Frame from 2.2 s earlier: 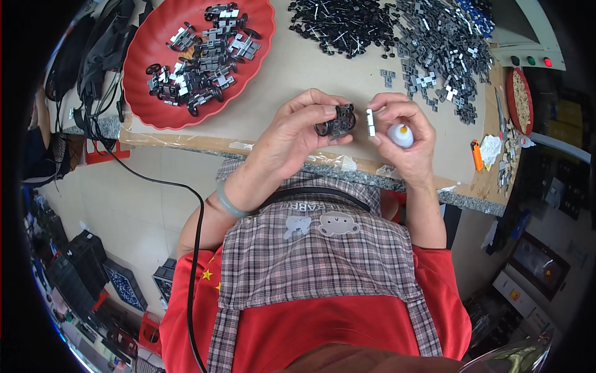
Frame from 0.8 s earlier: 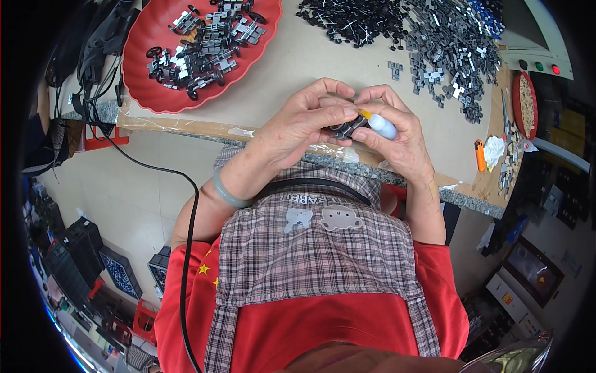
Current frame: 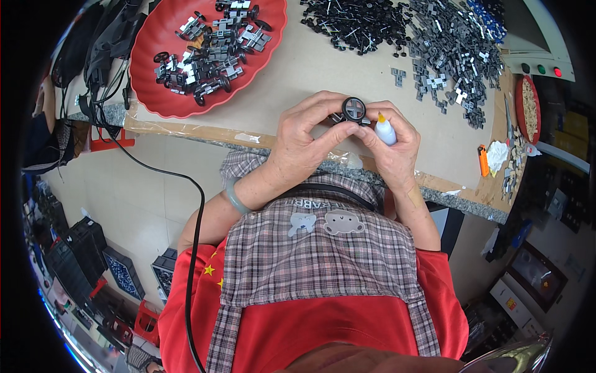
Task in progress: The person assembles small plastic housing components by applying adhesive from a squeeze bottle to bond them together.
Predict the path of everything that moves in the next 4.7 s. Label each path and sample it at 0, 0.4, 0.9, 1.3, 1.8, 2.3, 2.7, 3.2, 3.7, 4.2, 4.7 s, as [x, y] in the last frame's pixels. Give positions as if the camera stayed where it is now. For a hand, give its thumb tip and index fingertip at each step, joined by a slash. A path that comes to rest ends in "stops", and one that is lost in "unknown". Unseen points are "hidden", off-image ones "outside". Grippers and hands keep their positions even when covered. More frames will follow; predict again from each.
small squeeze glue bottle with yellow nozzle: [385, 131] [382, 137] [384, 121] [394, 97] [295, 31] outside outside outside [379, 81] [386, 104] [385, 99]
gray plastic chassis with black wheels: [352, 113] [351, 114] [350, 107] [353, 86] [235, 63] stops
gray plastic chassis with black wheels: hidden hidden hidden hidden hidden outside outside outside [340, 99] [335, 99] [343, 112]
left hand: [350, 126]/[354, 109] [351, 125]/[350, 110] [342, 120]/[342, 109] [345, 114]/[336, 76] [339, 118]/[345, 90] [342, 127]/[357, 113] [342, 128]/[358, 119] [336, 113]/[341, 84] [322, 90]/[338, 77] [333, 102]/[334, 76] [340, 115]/[343, 89]
right hand: [353, 129]/[360, 113] [347, 132]/[358, 120] [355, 119]/[357, 115] [363, 96]/[364, 89] [265, 48]/[268, 26] outside outside outside [349, 87]/[348, 70] [359, 104]/[359, 87] [358, 105]/[355, 97]

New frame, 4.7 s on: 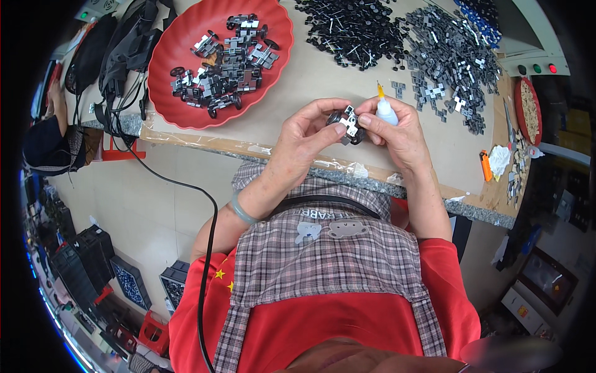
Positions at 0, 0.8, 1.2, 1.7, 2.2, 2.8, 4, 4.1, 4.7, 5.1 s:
small squeeze glue bottle with yellow nozzle: [386, 111] [386, 114] [390, 108] [394, 71] [388, 65] [405, 97] [366, 143] [365, 144] [389, 137] [388, 134]
gray plastic chassis with black wheels: [347, 125] [350, 131] [348, 128] [349, 129] [350, 129] [351, 128] [343, 130] [343, 130] [349, 137] [348, 139]
metal axle with small black wheels: hidden hidden hidden hidden hidden [380, 89] [349, 122] [348, 122] [353, 128] [352, 133]
left hand: [344, 128]/[346, 104] [345, 143]/[349, 110] [342, 136]/[345, 107] [341, 141]/[344, 109] [341, 140]/[346, 110] [342, 135]/[345, 108] [347, 134]/[348, 117] [347, 132]/[347, 117] [343, 132]/[348, 121] [345, 137]/[349, 127]
right hand: [360, 118]/[357, 111] [358, 120]/[359, 112] [376, 108]/[375, 97] [380, 69]/[383, 60] [376, 67]/[377, 59] [384, 95]/[381, 83] [364, 136]/[359, 120] [363, 136]/[358, 120] [361, 135]/[365, 121] [360, 138]/[361, 126]

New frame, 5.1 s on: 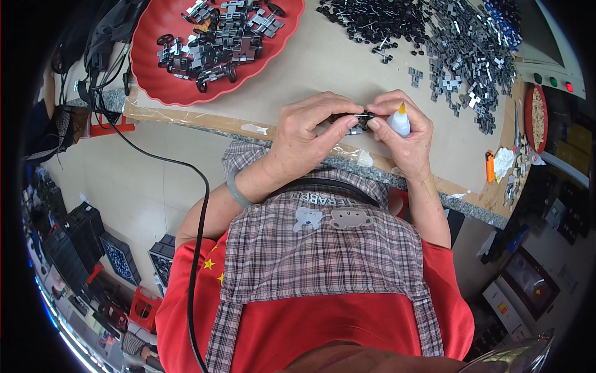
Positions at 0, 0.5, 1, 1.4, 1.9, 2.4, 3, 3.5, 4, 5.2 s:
small squeeze glue bottle with yellow nozzle: [399, 122] [396, 118] [386, 132] [382, 130] [401, 116] [397, 123] [399, 156] [395, 168] [392, 165] [390, 116]
gray plastic chassis with black wheels: [356, 122] [354, 118] [352, 117] [351, 117] [344, 101] [344, 99] [344, 97] stops
metal axle with small black wheels: [360, 116] [358, 107] [356, 108] [356, 106] [372, 97] [367, 104] [375, 131] [374, 142] [372, 141] hidden
left hand: [353, 120]/[358, 110] [350, 113]/[353, 102] [350, 112]/[353, 102] [351, 111]/[354, 101] [340, 92]/[341, 83] [348, 102]/[359, 91] [356, 131]/[364, 125] [354, 142]/[363, 137] [352, 142]/[359, 139] [339, 101]/[328, 82]
right hand: [368, 123]/[371, 109] [366, 114]/[370, 104] [365, 117]/[372, 106] [363, 113]/[371, 103] [376, 107]/[383, 96] [375, 109]/[382, 99] [369, 136]/[381, 123] [365, 147]/[377, 132] [364, 147]/[376, 133] [372, 109]/[369, 96]

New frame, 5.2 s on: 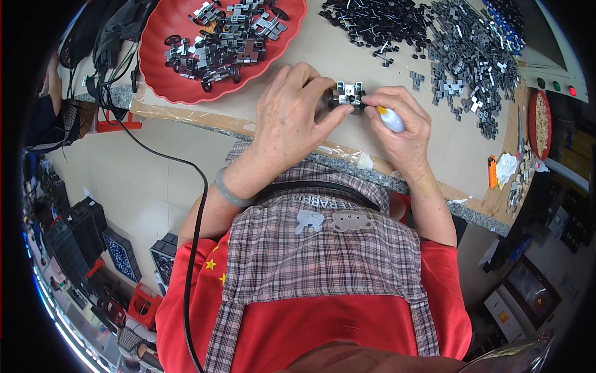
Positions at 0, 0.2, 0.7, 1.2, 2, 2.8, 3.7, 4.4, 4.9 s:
small squeeze glue bottle with yellow nozzle: [391, 119] [388, 124] [395, 137] [379, 138] [391, 120] [399, 113] [413, 105] [410, 112] [406, 112]
gray plastic chassis with black wheels: [347, 96] [346, 102] [346, 116] [344, 121] [349, 124] [352, 117] [337, 109] stops
metal axle with small black wheels: hidden hidden [362, 108] [353, 114] [354, 117] [355, 106] [342, 94] stops
left hand: [341, 104]/[329, 85] [342, 107]/[339, 90] [344, 119]/[345, 112] [350, 125]/[346, 113] [353, 127]/[351, 115] [343, 105]/[351, 99] [322, 89]/[338, 89] stops
right hand: [373, 112]/[370, 99] [370, 118]/[367, 107] [374, 125]/[371, 110] [365, 127]/[363, 112] [355, 126]/[364, 102] [359, 116]/[368, 100] [400, 110]/[412, 84] [408, 118]/[425, 79] [398, 121]/[419, 81]

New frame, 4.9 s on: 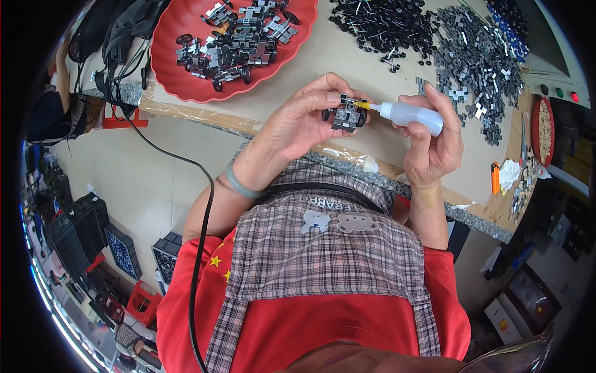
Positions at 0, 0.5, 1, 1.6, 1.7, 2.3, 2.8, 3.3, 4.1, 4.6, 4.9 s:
small squeeze glue bottle with yellow nozzle: [412, 117] [417, 120] [411, 120] [404, 126] [404, 126] [407, 126] [416, 129] [440, 123] [429, 92] [415, 126] [418, 123]
small gray plastic cover plate: [422, 85] [422, 85] [422, 85] [422, 85] [422, 85] [422, 85] [422, 85] [422, 85] [418, 83] [408, 106] [411, 103]
right hand: [404, 125]/[425, 87] [410, 128]/[431, 92] [398, 128]/[429, 93] [392, 136]/[421, 98] unknown

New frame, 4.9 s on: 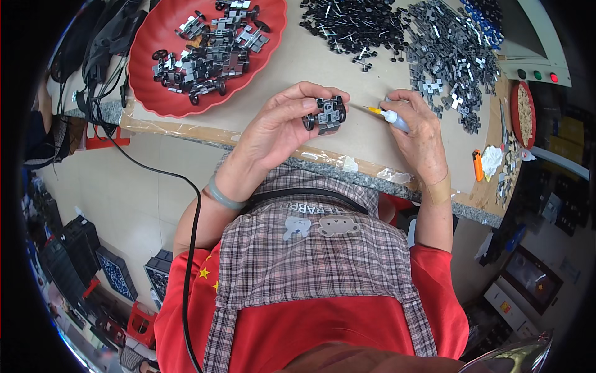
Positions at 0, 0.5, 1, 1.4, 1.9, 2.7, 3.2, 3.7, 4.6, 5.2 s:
small squeeze glue bottle with yellow nozzle: [395, 119] [387, 134] [388, 131] [384, 139] [377, 129] [378, 127] [369, 117] [393, 96] outside outside
gray plastic chassis with black wheels: [327, 115] [336, 121] [338, 122] [342, 122] [345, 136] [341, 110] [332, 103] [247, 41] [224, 43] [224, 43]
small gray plastic cover plate: [386, 101] [353, 118] [354, 116] [352, 116] hidden hidden hidden hidden hidden hidden
left hand: [312, 99]/[330, 95] [327, 101]/[333, 102] [338, 106]/[340, 106] [338, 109]/[343, 107] [348, 121]/[352, 101] [339, 124]/[344, 110] [335, 115]/[336, 102] [255, 53]/[243, 40] [280, 96]/[290, 78] [288, 104]/[302, 86]
right hand: [392, 121]/[386, 104] [358, 132]/[363, 103] [359, 128]/[366, 108] [352, 126]/[356, 114] [352, 139]/[352, 120] [348, 127]/[354, 122] [342, 122]/[347, 116] [364, 100]/[367, 75] outside outside

